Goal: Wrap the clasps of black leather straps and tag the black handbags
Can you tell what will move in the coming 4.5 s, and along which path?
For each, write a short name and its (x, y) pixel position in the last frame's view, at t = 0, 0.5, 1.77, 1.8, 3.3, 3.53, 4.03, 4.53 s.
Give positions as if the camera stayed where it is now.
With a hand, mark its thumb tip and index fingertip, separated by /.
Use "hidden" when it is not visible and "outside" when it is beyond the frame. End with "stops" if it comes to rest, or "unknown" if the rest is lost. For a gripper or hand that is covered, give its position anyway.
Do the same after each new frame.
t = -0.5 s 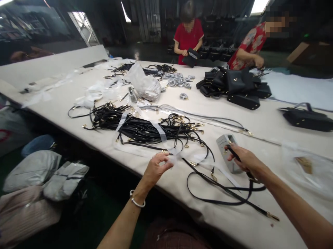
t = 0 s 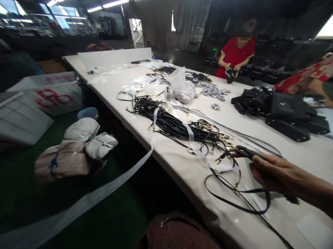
black leather strap with gold clasps: (258, 173) (205, 180) (216, 206) (217, 207) (215, 210) (209, 212) (205, 204) (215, 205)
long translucent plastic sleeve: (180, 174) (132, 208) (178, 200) (178, 201) (176, 213) (181, 235) (183, 214) (209, 214)
right hand: (250, 156)/(236, 158) (216, 190)/(225, 198) (215, 219)/(232, 238) (216, 220)/(232, 238) (210, 218)/(219, 228) (203, 231)/(214, 232) (202, 218)/(197, 213) (219, 202)/(207, 197)

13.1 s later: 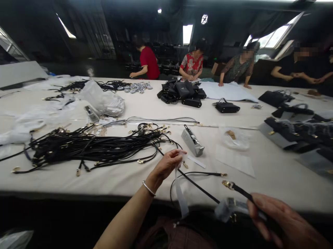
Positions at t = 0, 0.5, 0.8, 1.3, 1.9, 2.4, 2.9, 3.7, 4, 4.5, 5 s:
black leather strap with gold clasps: hidden (158, 191) (130, 203) (135, 208) (157, 199) (170, 195) (182, 196) (186, 206) (176, 186) (193, 198) (186, 192)
long translucent plastic sleeve: (182, 197) (139, 213) (110, 223) (116, 234) (142, 224) (164, 210) (167, 205) (167, 216) (169, 205) (177, 195) (172, 189)
left hand: (183, 157)/(182, 155) (137, 193)/(138, 193) (102, 216)/(119, 209) (115, 216)/(125, 207) (136, 206)/(143, 200) (159, 204)/(158, 202) (150, 211)/(149, 211) (169, 213)/(154, 187) (178, 216)/(167, 192) (178, 198)/(170, 203) (170, 202)/(167, 202)

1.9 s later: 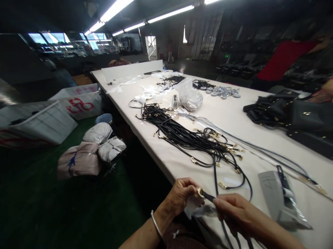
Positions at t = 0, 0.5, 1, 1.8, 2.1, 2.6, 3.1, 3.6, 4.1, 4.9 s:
black leather strap with gold clasps: (216, 205) (227, 216) (245, 235) (243, 248) (236, 217) outside (251, 238) (250, 231) (244, 224) (237, 216)
long translucent plastic sleeve: (195, 206) (214, 219) (220, 220) (213, 228) (217, 221) (234, 225) (230, 213) (225, 211) (222, 208) (211, 214)
left hand: (198, 189)/(200, 191) (212, 209)/(210, 206) (200, 205)/(198, 203) (218, 229)/(209, 191) (224, 243)/(221, 209) (235, 230)/(220, 221) (223, 221)/(217, 216) (226, 219)/(222, 217) (220, 215)/(218, 216) (205, 213)/(203, 210)
right hand: (211, 197)/(222, 219) (216, 213)/(225, 227) (228, 217)/(235, 231) (222, 228)/(232, 239) (228, 240)/(235, 248) (242, 239)/(251, 243) (246, 228)/(256, 235) (239, 219)/(245, 225) (239, 215)/(246, 223) (230, 206)/(242, 215)

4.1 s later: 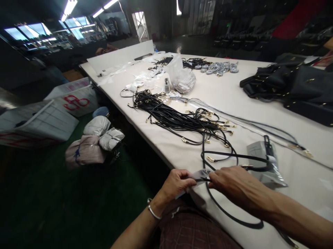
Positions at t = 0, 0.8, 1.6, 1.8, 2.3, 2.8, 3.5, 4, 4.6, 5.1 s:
black leather strap with gold clasps: (216, 188) (210, 182) (182, 203) (177, 210) (156, 224) (156, 240) (160, 230) (156, 238) outside outside
long translucent plastic sleeve: (199, 177) (188, 183) (162, 219) (154, 225) (142, 232) (140, 238) (146, 236) (146, 235) outside outside
left hand: (197, 183)/(196, 184) (183, 183)/(184, 181) (160, 201)/(160, 188) (159, 215)/(161, 201) (143, 235)/(154, 221) outside (147, 244)/(150, 231) outside/(151, 239) outside/(149, 243) outside/(150, 247)
right hand: (213, 181)/(218, 187) (204, 174)/(216, 181) (171, 189)/(184, 222) (163, 207)/(179, 226) (144, 234)/outside (155, 247)/outside (150, 235)/(161, 244) (143, 246)/outside outside outside

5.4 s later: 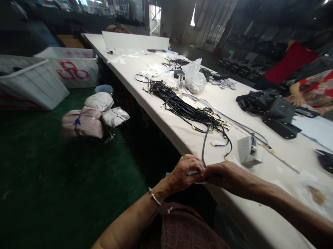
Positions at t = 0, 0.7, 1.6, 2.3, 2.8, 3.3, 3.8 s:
black leather strap with gold clasps: (203, 176) (243, 183) (265, 193) (281, 184) (303, 199) (287, 205) (264, 239)
long translucent plastic sleeve: (197, 177) (234, 183) (254, 194) (270, 206) (289, 222) (268, 232) (245, 238)
left hand: (207, 178)/(203, 177) (245, 186)/(233, 184) (256, 190)/(255, 189) (268, 202)/(262, 198) (300, 219)/(288, 223) (277, 230)/(257, 215) (249, 227)/(238, 232)
right hand: (209, 179)/(204, 179) (249, 182)/(241, 186) (269, 193)/(268, 193) (286, 210)/(279, 204) (297, 226)/(282, 208) (279, 239)/(267, 224) (267, 237)/(267, 241)

